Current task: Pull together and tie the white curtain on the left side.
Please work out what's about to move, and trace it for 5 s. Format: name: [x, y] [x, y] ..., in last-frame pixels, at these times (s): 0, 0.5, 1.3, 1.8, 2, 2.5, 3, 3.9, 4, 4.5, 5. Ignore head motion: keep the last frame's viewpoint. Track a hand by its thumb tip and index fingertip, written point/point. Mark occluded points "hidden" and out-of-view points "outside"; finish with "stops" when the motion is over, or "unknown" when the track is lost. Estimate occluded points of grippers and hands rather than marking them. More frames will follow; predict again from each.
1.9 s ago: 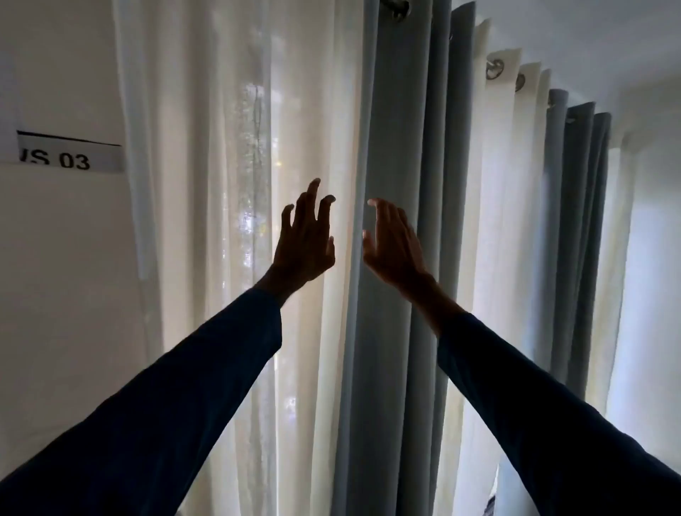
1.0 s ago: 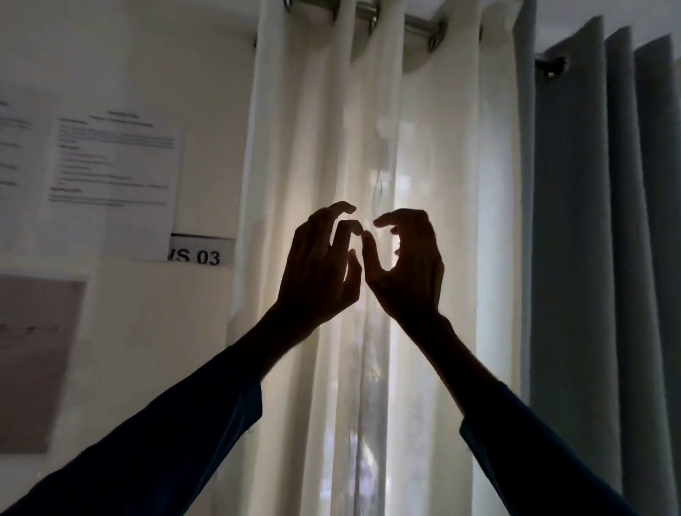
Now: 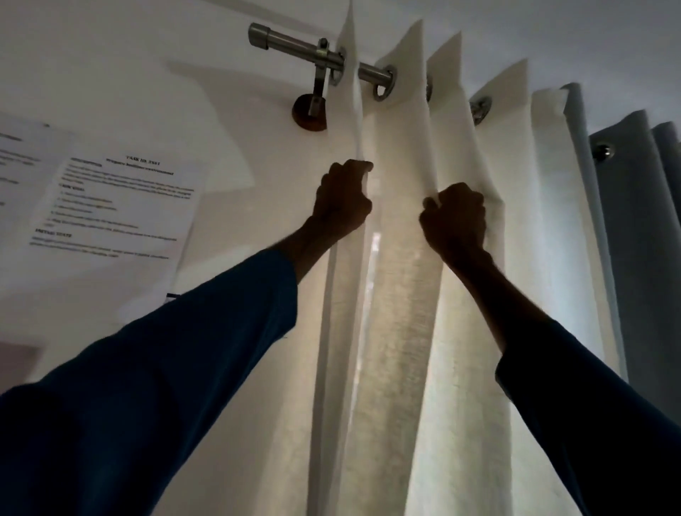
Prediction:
white sheer curtain: [436, 319] [458, 347] [430, 353] [435, 331] [443, 334] [450, 337] [441, 327] [408, 376] [408, 374] [425, 339] [441, 340]
left hand: [355, 195]/[364, 163] [379, 199]/[401, 187] [385, 186]/[373, 152] [368, 233]/[367, 224] [371, 239]/[368, 235] [377, 225]/[366, 246] [361, 242]/[350, 253] [338, 238]/[317, 250] [346, 240]/[324, 253] [355, 260]/[348, 260] [376, 244]/[343, 219]
right hand: [433, 198]/[443, 199] [476, 213]/[482, 223] [409, 218]/[408, 196] [372, 250]/[376, 235] [365, 259]/[369, 247] [370, 272]/[371, 267] [450, 234]/[499, 198] [425, 281]/[405, 232] [422, 284]/[403, 237] [383, 282]/[365, 275] [359, 296]/[351, 276]

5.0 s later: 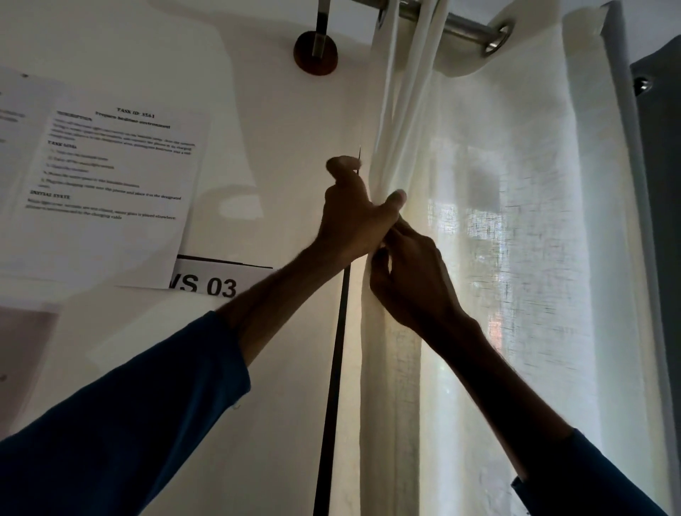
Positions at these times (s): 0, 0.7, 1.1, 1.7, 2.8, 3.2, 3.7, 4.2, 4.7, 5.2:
white sheer curtain: [473, 287] [468, 287] [453, 321] [443, 325] [447, 358] [450, 352] [472, 291] [464, 295] [444, 297] [412, 314]
left hand: [397, 192]/[359, 167] [390, 209]/[376, 218] [387, 206]/[370, 203] [397, 204]/[378, 211] [399, 213]/[391, 235] [417, 190]/[405, 228] [403, 215]/[380, 232] [399, 216]/[375, 230] [396, 218]/[375, 231] [385, 220]/[368, 235]
right hand: [381, 247]/[371, 227] [522, 208]/[556, 179] [428, 205]/[436, 218] [409, 219]/[408, 214] [413, 229]/[410, 218] [408, 238]/[403, 230] [521, 222]/[555, 190] [539, 243]/[620, 205] [517, 229]/[503, 232] [410, 224]/[410, 236]

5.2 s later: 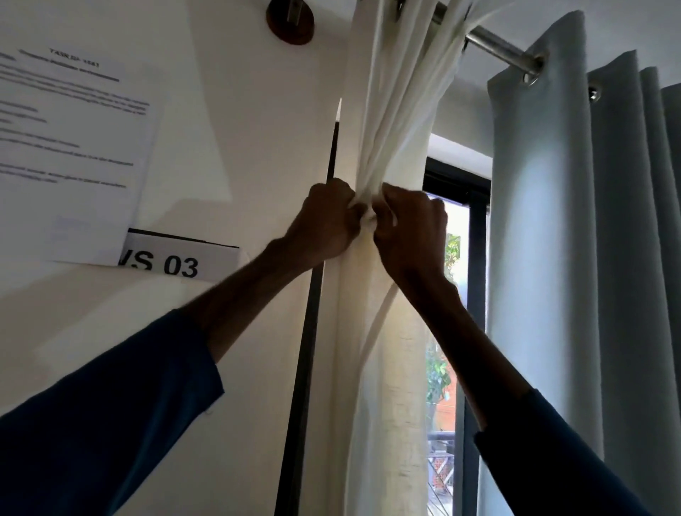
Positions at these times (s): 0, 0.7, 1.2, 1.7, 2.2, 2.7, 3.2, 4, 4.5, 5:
white sheer curtain: [383, 298] [394, 311] [382, 349] [394, 303] [386, 312] [393, 399] outside outside outside outside
left hand: [360, 203]/[343, 218] [383, 219]/[362, 232] [386, 203]/[371, 237] [398, 218]/[387, 217] [383, 235]/[362, 216] [402, 336]/[373, 339] [394, 494]/[376, 483] outside outside outside
right hand: [386, 209]/[386, 221] [422, 246]/[420, 222] [368, 266]/[368, 238] [416, 243]/[405, 245] [395, 260]/[392, 265] [401, 337]/[414, 328] outside/[399, 478] outside outside outside

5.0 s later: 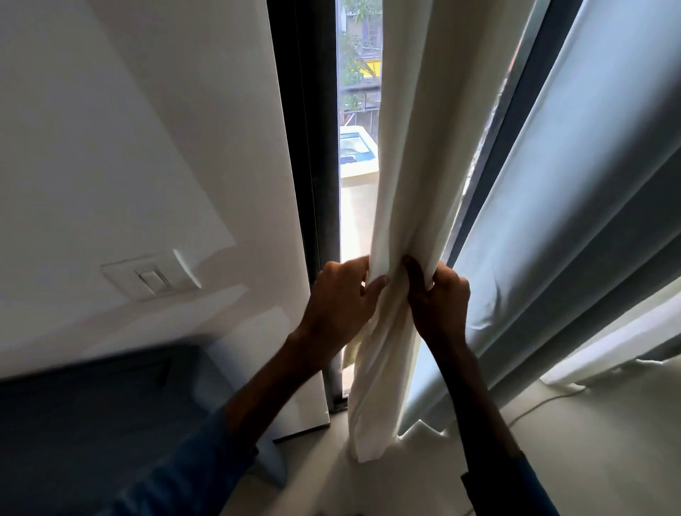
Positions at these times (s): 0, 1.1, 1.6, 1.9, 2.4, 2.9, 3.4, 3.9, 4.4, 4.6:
white sheer curtain: [404, 229] [392, 245] [393, 248] [391, 248] [386, 244] [377, 242] [387, 245] [381, 247] [362, 234] [365, 234]
white fabric tieback strap: hidden [366, 312] [343, 325] [339, 325] [315, 316] [335, 343] [349, 362] [414, 315] [402, 316] [377, 333]
left hand: [391, 272]/[380, 266] [367, 308]/[367, 298] [343, 314]/[351, 326] [369, 334]/[348, 307] [343, 311]/[345, 313] [361, 307]/[363, 295] [363, 328]/[376, 317] [383, 317]/[370, 306] [362, 276]/[350, 287] [354, 280]/[338, 288]
right hand: [412, 257]/[423, 282] [390, 295]/[397, 311] [388, 294]/[395, 308] [387, 294]/[390, 305] [379, 300]/[383, 320] [368, 306]/[372, 295] [380, 310]/[394, 288] [397, 311]/[402, 294] [410, 326]/[414, 308] [361, 345]/[363, 330]

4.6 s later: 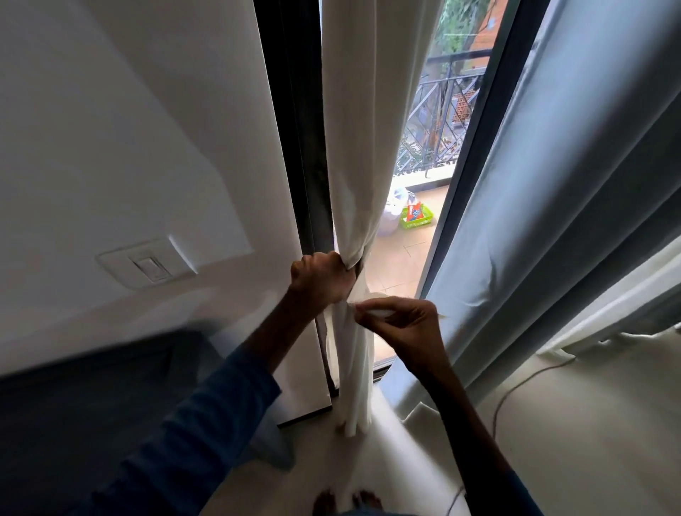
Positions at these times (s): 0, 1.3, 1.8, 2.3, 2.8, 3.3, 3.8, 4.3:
white sheer curtain: [356, 213] [377, 222] [377, 225] [363, 228] [357, 216] [363, 215] [335, 209] [344, 217]
white fabric tieback strap: [372, 306] [327, 356] [297, 363] [335, 302] [345, 299] [389, 302] [389, 285] [342, 335]
left hand: [348, 259]/[333, 268] [373, 299]/[367, 297] [355, 311]/[343, 322] [333, 290]/[328, 302] [349, 294]/[335, 293] [384, 317]/[376, 292] [356, 260]/[336, 259] [365, 295]/[358, 305]
right hand: [358, 319]/[359, 305] [353, 309]/[358, 294] [367, 315]/[366, 297] [361, 313]/[353, 305] [346, 308]/[354, 292] [357, 318]/[383, 271] [411, 294]/[412, 280] [340, 353]/[329, 360]

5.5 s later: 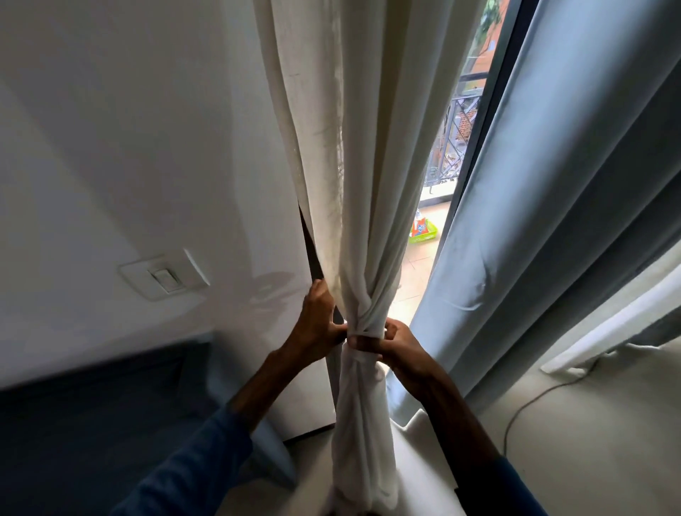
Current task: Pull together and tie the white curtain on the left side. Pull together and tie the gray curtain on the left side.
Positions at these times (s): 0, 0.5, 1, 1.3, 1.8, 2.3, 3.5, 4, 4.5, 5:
white sheer curtain: [362, 245] [354, 235] [357, 231] [366, 227] [367, 224] [362, 227] [352, 224] [362, 227] [367, 224] [378, 220]
white fabric tieback strap: [364, 332] [391, 305] [396, 301] [385, 311] [374, 304] [362, 303] [351, 301] [365, 307] [365, 296] hidden
left hand: [361, 325]/[343, 303] [369, 297]/[360, 301] [365, 294]/[363, 308] [364, 287]/[359, 313] [375, 308]/[380, 309] [363, 301]/[355, 322] [359, 289]/[353, 306] [367, 306]/[355, 320] [357, 301]/[359, 307] [407, 323]/[391, 320]
right hand: [350, 345]/[351, 324] [374, 316]/[367, 320] [385, 302]/[380, 295] [374, 314]/[383, 313] [374, 306]/[369, 297] [363, 320]/[368, 315] [365, 327]/[351, 310] [356, 317]/[366, 301] [361, 300]/[369, 292] [406, 278]/[421, 271]

